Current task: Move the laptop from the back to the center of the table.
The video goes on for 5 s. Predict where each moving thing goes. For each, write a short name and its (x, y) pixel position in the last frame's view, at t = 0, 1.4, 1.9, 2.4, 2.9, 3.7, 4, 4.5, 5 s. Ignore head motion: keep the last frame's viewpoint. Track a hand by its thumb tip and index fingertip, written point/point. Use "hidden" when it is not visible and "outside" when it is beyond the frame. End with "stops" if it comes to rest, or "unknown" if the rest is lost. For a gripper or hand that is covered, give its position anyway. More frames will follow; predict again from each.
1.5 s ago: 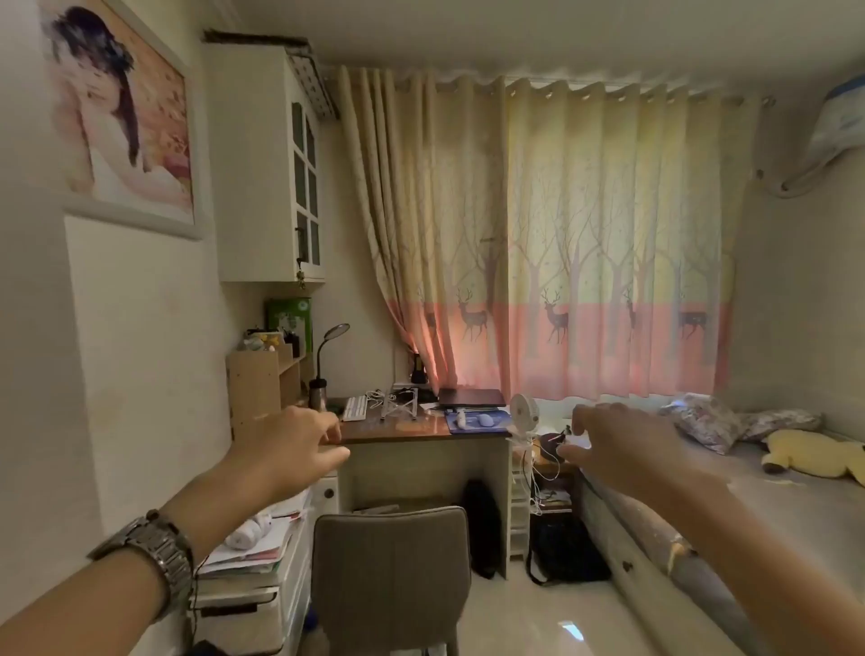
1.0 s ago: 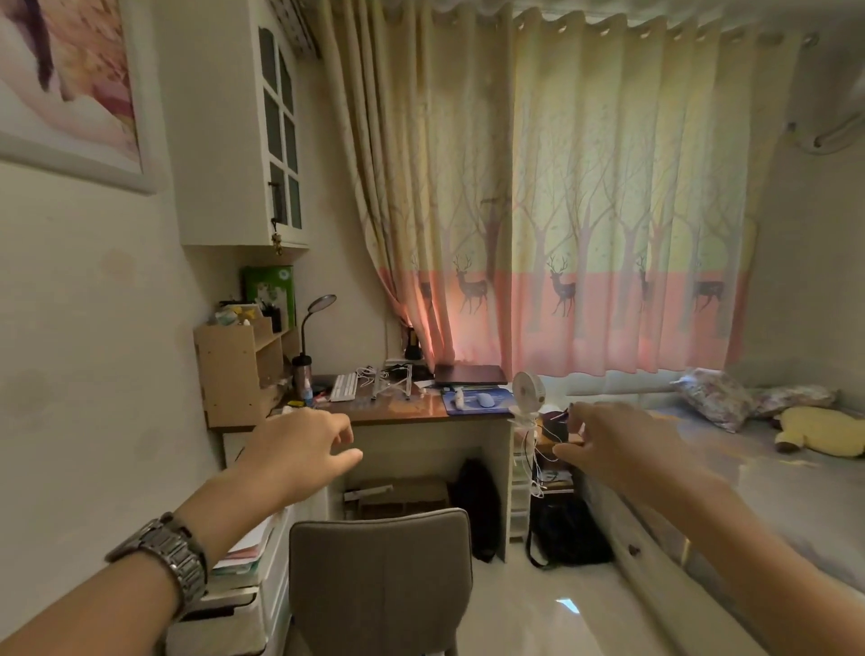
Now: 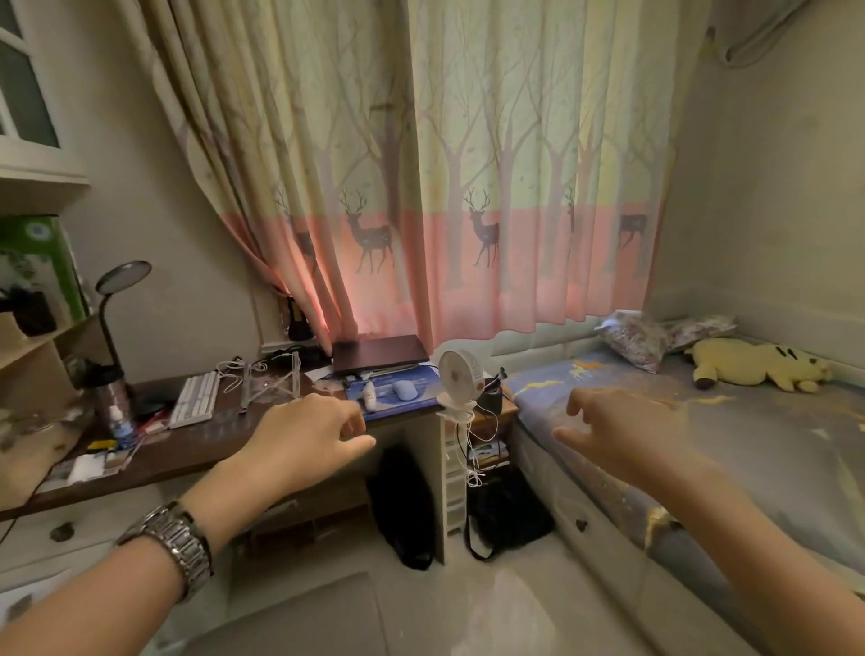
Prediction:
dark gray Lenovo laptop: (380, 353) (380, 353) (380, 353) (380, 353) (378, 353) (379, 355) (381, 349) (368, 337) (318, 340)
left hand: (380, 434)/(367, 424) (366, 336)/(358, 337) (354, 326)/(350, 328) (351, 340)/(341, 334) (355, 351)/(338, 346) (357, 352)/(339, 342) (357, 349)/(339, 333) (344, 338)/(321, 322) (288, 344)/(267, 323)
right hand: (553, 416)/(566, 405) (437, 326)/(442, 322) (416, 319)/(419, 313) (403, 332)/(405, 323) (399, 345)/(409, 335) (397, 346)/(409, 335) (401, 341)/(410, 326) (392, 328)/(395, 312) (344, 333)/(349, 312)

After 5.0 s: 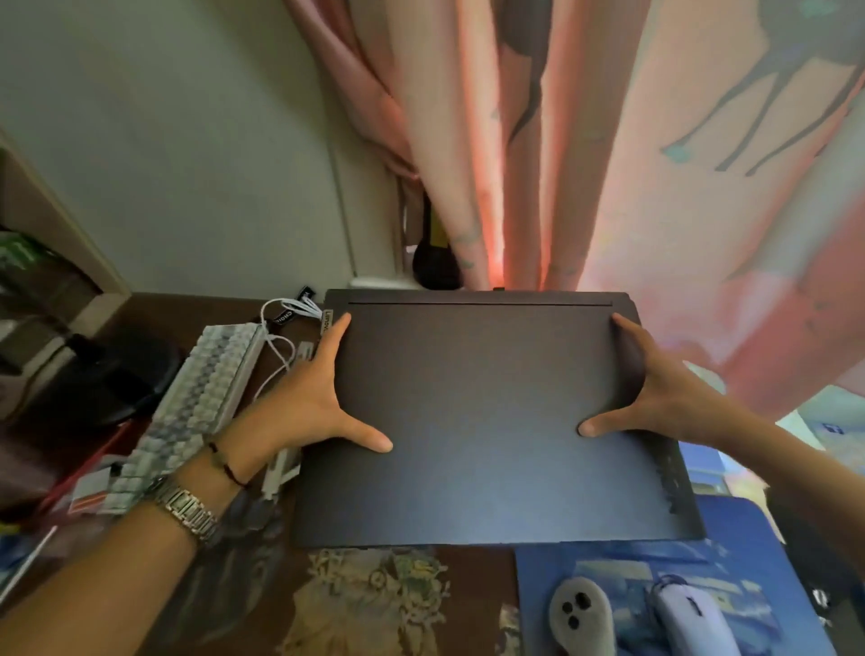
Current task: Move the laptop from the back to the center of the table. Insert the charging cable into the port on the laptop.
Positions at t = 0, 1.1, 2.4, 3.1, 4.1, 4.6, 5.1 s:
dark gray Lenovo laptop: (489, 415) (351, 411) (361, 435) (367, 435) (381, 412) stops
white USB cable: (297, 307) (297, 307) (297, 307) (297, 307) (297, 307) (424, 346) (425, 325)
left hand: (392, 449)/(350, 308) (256, 434)/(237, 319) (273, 452)/(249, 343) (258, 416)/(252, 347) (362, 296)/(366, 286) (418, 329)/(429, 318) (417, 310)/(416, 308)
right hand: (585, 433)/(605, 312) (396, 437)/(466, 334) (401, 461)/(474, 367) (429, 458)/(477, 374) (424, 320)/(422, 299) (443, 333)/(438, 316) (427, 332)/(430, 325)

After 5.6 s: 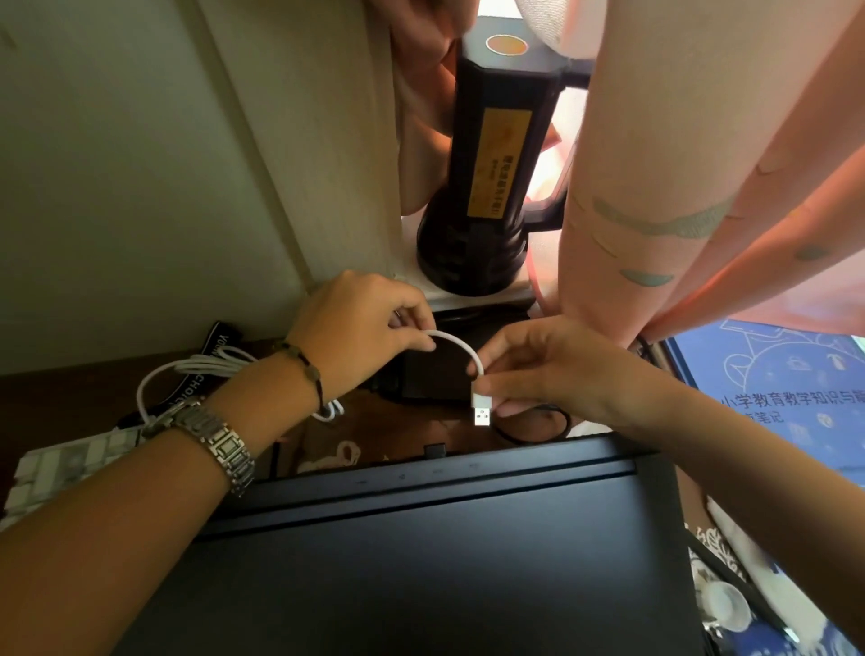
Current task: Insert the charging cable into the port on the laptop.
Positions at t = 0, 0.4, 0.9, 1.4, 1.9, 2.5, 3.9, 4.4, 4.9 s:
white USB cable: (443, 335) (414, 340) (404, 345) (405, 348) (273, 383) stops
black charging cable with red tie: (283, 409) (283, 409) (283, 409) (283, 409) (283, 409) (291, 424) (254, 369) (253, 382) (262, 389)
left hand: (438, 343)/(435, 333) (436, 451)/(435, 393) (434, 527)/(447, 444) (435, 523)/(445, 441) (229, 415)/(248, 383) (278, 447)/(280, 424) (272, 359)/(290, 336) (229, 491)/(248, 421) (246, 597)/(265, 487)
right hand: (475, 390)/(466, 379) (462, 401)/(454, 395) (458, 418)/(448, 412) (459, 428)/(449, 420) (447, 392)/(454, 374) (322, 401)/(315, 381) (241, 433)/(257, 396) (264, 451)/(276, 418) (282, 445)/(303, 411)

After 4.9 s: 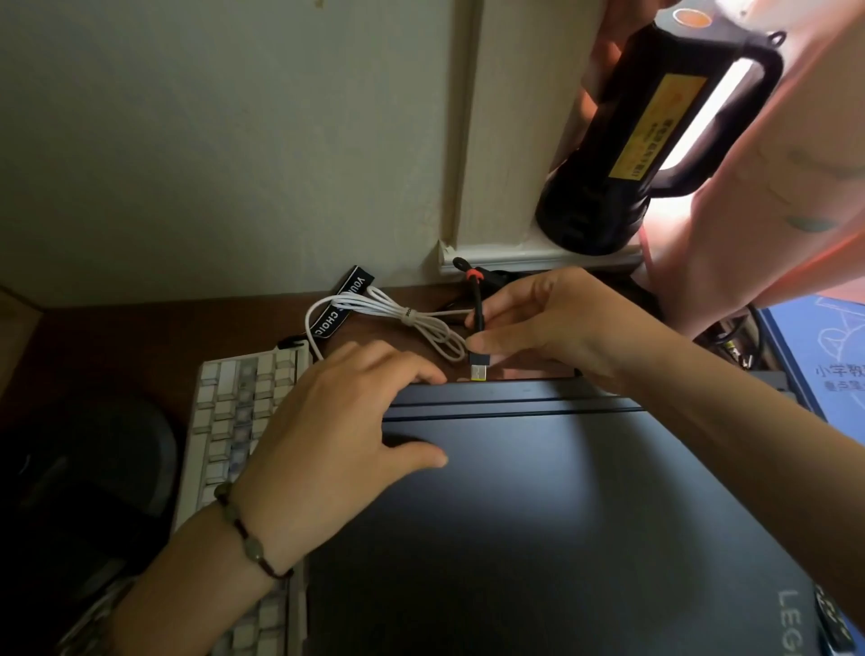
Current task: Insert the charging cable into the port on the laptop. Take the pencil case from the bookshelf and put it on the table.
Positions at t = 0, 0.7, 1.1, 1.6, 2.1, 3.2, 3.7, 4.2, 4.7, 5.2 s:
left hand: (455, 461)/(454, 385) (451, 456)/(451, 383) (453, 455)/(451, 385) (452, 456)/(453, 379) (347, 430)/(336, 275) unknown
right hand: (468, 353)/(469, 333) (474, 362)/(469, 339) (473, 369)/(469, 347) (489, 365)/(490, 345) outside unknown

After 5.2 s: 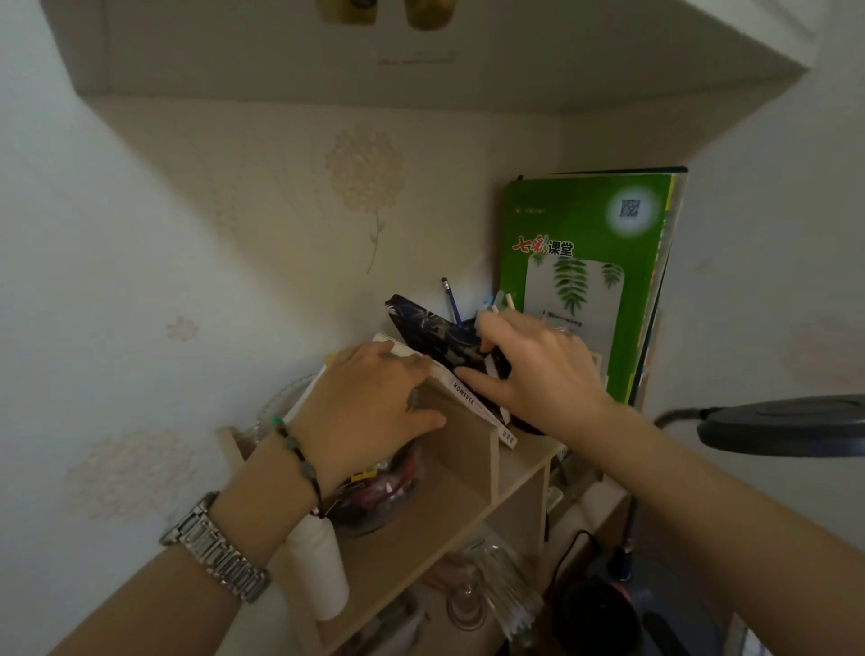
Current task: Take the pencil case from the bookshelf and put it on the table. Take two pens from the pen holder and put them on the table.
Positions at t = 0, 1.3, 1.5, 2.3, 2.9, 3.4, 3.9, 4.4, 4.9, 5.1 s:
navy crane-patterned pencil case: (443, 341) (683, 417) (849, 569) outside hidden outside outside stops
left hand: (452, 407)/(440, 345) (657, 375)/(590, 261) (828, 548)/(748, 441) outside outside outside outside outside (726, 491)/(695, 445) (591, 423)/(578, 397)
right hand: (462, 372)/(488, 348) (806, 368)/(804, 327) outside unknown

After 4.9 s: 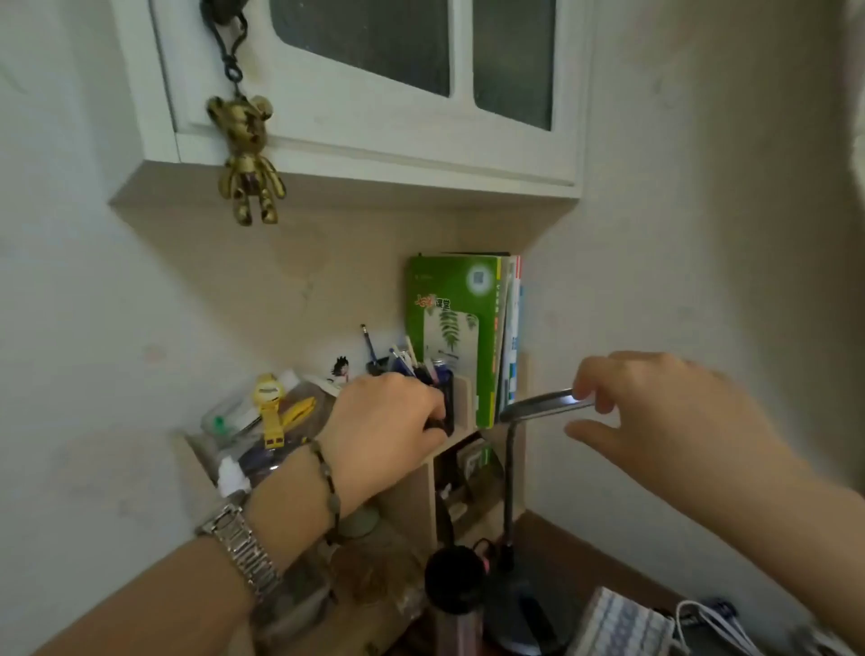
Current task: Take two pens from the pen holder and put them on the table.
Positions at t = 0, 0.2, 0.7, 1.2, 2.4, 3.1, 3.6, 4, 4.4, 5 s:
red pen: hidden hidden hidden hidden (451, 401) (449, 386) (502, 537) outside outside outside
black pen: hidden hidden hidden hidden hidden (412, 333) (487, 522) outside outside outside
left hand: (454, 422)/(453, 405) (413, 401)/(413, 390) (404, 384)/(405, 369) (401, 367)/(400, 358) (424, 373)/(418, 363) (409, 303)/(410, 292) (480, 457)/(478, 441) (580, 599)/(568, 577) outside outside
right hand: (555, 417)/(565, 395) (462, 389)/(470, 373) (431, 379)/(440, 362) (430, 364)/(435, 365) (455, 369)/(454, 356) (449, 348)/(446, 325) (495, 475)/(484, 479) (583, 654)/(576, 622) outside outside

